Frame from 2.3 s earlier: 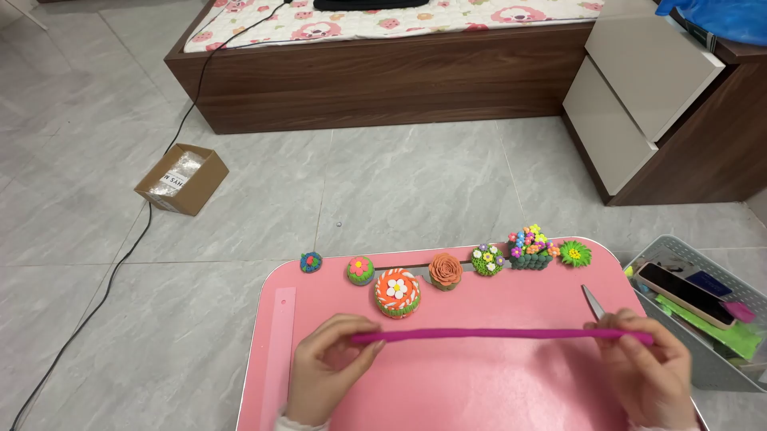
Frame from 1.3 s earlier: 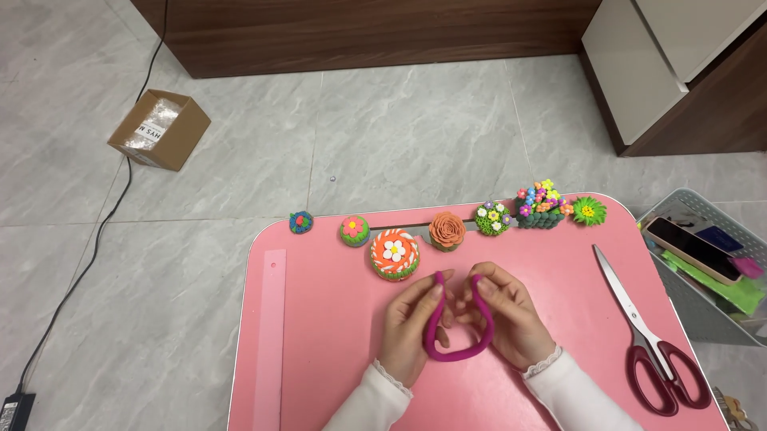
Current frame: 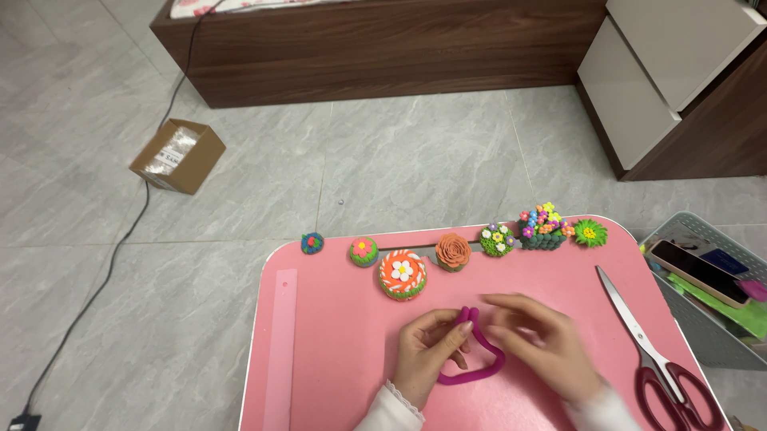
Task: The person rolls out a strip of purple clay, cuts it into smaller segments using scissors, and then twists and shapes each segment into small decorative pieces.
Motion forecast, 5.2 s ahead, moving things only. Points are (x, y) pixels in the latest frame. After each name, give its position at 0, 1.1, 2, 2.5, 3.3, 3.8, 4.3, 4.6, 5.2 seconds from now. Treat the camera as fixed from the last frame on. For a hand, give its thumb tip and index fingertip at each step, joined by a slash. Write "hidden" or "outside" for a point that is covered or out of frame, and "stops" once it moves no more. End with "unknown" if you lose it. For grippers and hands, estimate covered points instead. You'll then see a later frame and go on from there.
purple clay strip: (473, 359) (485, 367) (497, 383) (497, 378) (482, 358) (474, 380) (478, 382) (473, 375) (476, 368)
scissors with dark red handles: (647, 351) (677, 396) (627, 430) (632, 410) (634, 396) (568, 384) (541, 364) (519, 359) (510, 351)
left hand: (467, 330)/(469, 318) (493, 355)/(499, 333) (522, 361)/(510, 325) (527, 345)/(516, 318) (494, 338)/(501, 324) (471, 344)/(494, 338) (474, 350)/(478, 315) (468, 358)/(471, 328) (480, 356)/(478, 336)
right hand: (493, 338)/(481, 302) outside/(703, 402) outside/(575, 417) outside/(586, 399) (617, 424)/(592, 390) (520, 399)/(533, 342) (508, 386)/(520, 333) (496, 376)/(510, 328) (500, 383)/(513, 330)

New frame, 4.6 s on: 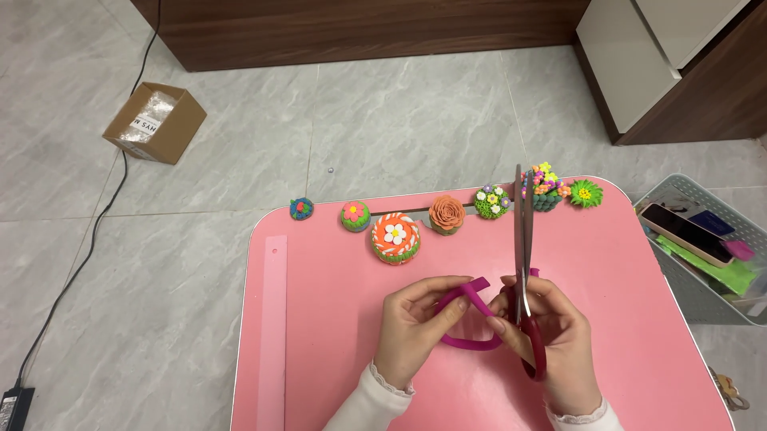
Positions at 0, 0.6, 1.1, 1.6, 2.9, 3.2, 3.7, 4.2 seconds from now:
purple clay strip: (467, 326) (470, 319) (459, 318) (465, 329) (467, 319) (478, 323) (476, 324) (444, 297)
scissors with dark red handles: (525, 285) (514, 286) (540, 356) (542, 356) (571, 323) (550, 282) (543, 277) (531, 312)
left hand: (463, 309)/(466, 281) (474, 308)/(472, 289) (456, 292)/(452, 277) (474, 318)/(471, 299) (462, 291)/(465, 276) (479, 304)/(480, 285) (469, 307)/(484, 283) (429, 294)/(437, 266)
right hand: (490, 326)/(504, 280) (494, 333)/(507, 283) (553, 410)/(536, 360) (563, 410)/(541, 357) (552, 364)/(554, 316) (506, 327)/(528, 278) (503, 317)/(521, 273) (537, 350)/(536, 305)

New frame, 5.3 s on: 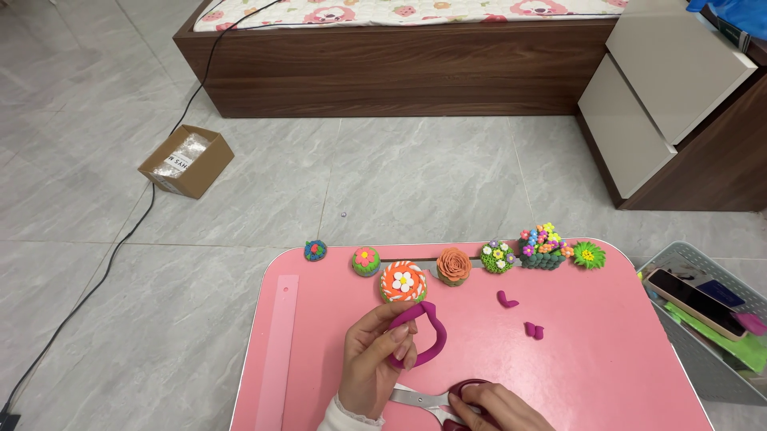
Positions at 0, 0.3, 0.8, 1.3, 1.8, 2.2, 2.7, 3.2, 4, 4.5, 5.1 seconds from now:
purple clay strip: (419, 335) (443, 344) (479, 331) (467, 314) (470, 309) (480, 310) (475, 310) (473, 318) (481, 320) (482, 313) (471, 314)
left hand: (400, 334)/(410, 304) (432, 338)/(448, 315) (465, 358)/(468, 328) (433, 320)/(432, 302) (429, 316)/(430, 293) (435, 317)/(439, 304) (438, 325)/(433, 295) (442, 326)/(441, 303) (438, 322)/(442, 314) (443, 330)/(439, 303) (435, 318)/(437, 299)
right hand: (450, 407)/(460, 406) (498, 374)/(493, 329) (521, 325)/(515, 300) (515, 321)/(509, 305) (511, 332)/(512, 302) (516, 325)/(519, 317) (529, 309)/(516, 302) (521, 316)/(517, 306) (523, 322)/(519, 297) (516, 327)/(514, 301) (519, 327)/(516, 315)

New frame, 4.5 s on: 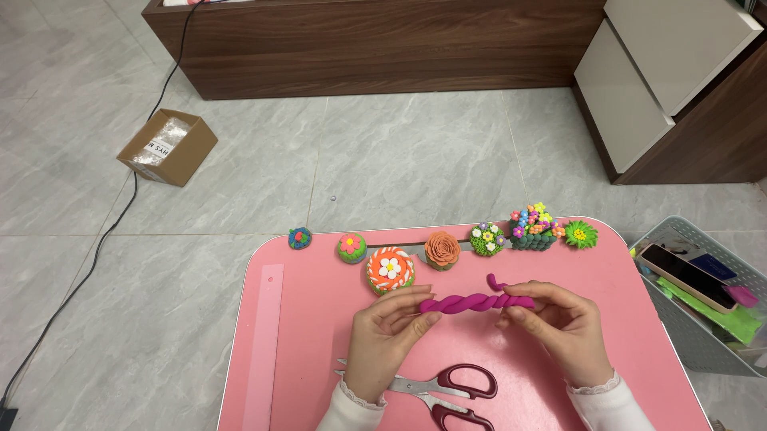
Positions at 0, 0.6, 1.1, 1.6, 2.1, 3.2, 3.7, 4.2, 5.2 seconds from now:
purple clay strip: (476, 303) (465, 304) (484, 318) (481, 325) (479, 324) (474, 330) (471, 328) (472, 334) (471, 327)
left hand: (435, 322)/(431, 293) (427, 310)/(429, 290) (439, 316)/(442, 304) (458, 337)/(456, 318) (456, 338)/(455, 314) (456, 336)/(456, 322) stops
right hand: (512, 316)/(509, 288) (515, 315)/(511, 303) (497, 343)/(494, 307) (495, 333)/(490, 319) (489, 343)/(478, 311) (485, 344)/(479, 324) (484, 345)/(478, 323) (475, 348)/(474, 326) (472, 355)/(468, 317)

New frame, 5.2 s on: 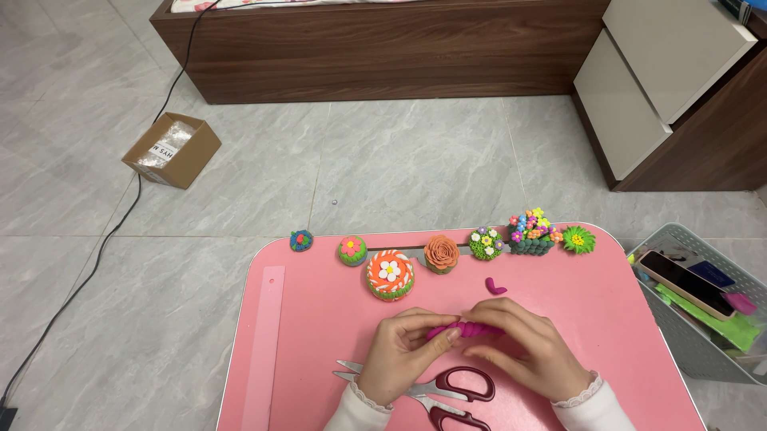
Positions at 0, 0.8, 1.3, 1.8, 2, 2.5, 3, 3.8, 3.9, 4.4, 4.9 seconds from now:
right hand: (470, 357)/(466, 318) (477, 338)/(476, 323) (473, 337)/(469, 320) (469, 347)/(470, 332) (459, 360)/(465, 328) (472, 345)/(464, 329) (473, 348)/(465, 326) (471, 357)/(473, 313) (479, 343)/(472, 323) (481, 344)/(474, 321) (478, 354)/(472, 324)

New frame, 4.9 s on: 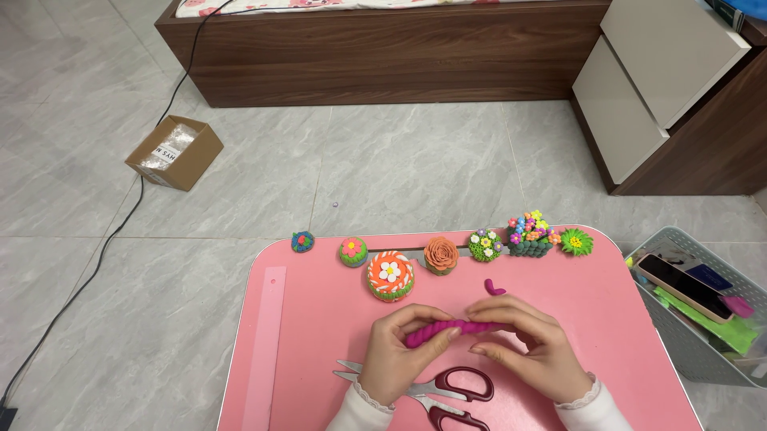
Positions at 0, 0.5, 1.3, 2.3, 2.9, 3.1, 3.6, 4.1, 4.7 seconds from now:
purple clay strip: (455, 327) (451, 332) (436, 316) (384, 297) (365, 245) (396, 247) (417, 256) (423, 262) (426, 270)
scissors with dark red handles: (418, 389) (418, 389) (418, 389) (421, 406) (513, 370) (525, 356) (501, 363) (497, 357) (502, 354)
left hand: (453, 338)/(449, 320) (457, 341)/(454, 326) (417, 310)/(422, 306) (374, 285)/(404, 265) (350, 238)/(384, 219) (394, 249)/(408, 230) (434, 272)/(427, 257) (439, 279)/(430, 265) (449, 308)/(449, 270)
right hand: (477, 354)/(470, 324) (476, 358)/(472, 307) (492, 329)/(480, 327) (442, 427)/(447, 390) (528, 396)/(521, 336) (570, 406)/(497, 368) (520, 409)/(482, 364) (515, 404)/(478, 362) (524, 393)/(483, 360)

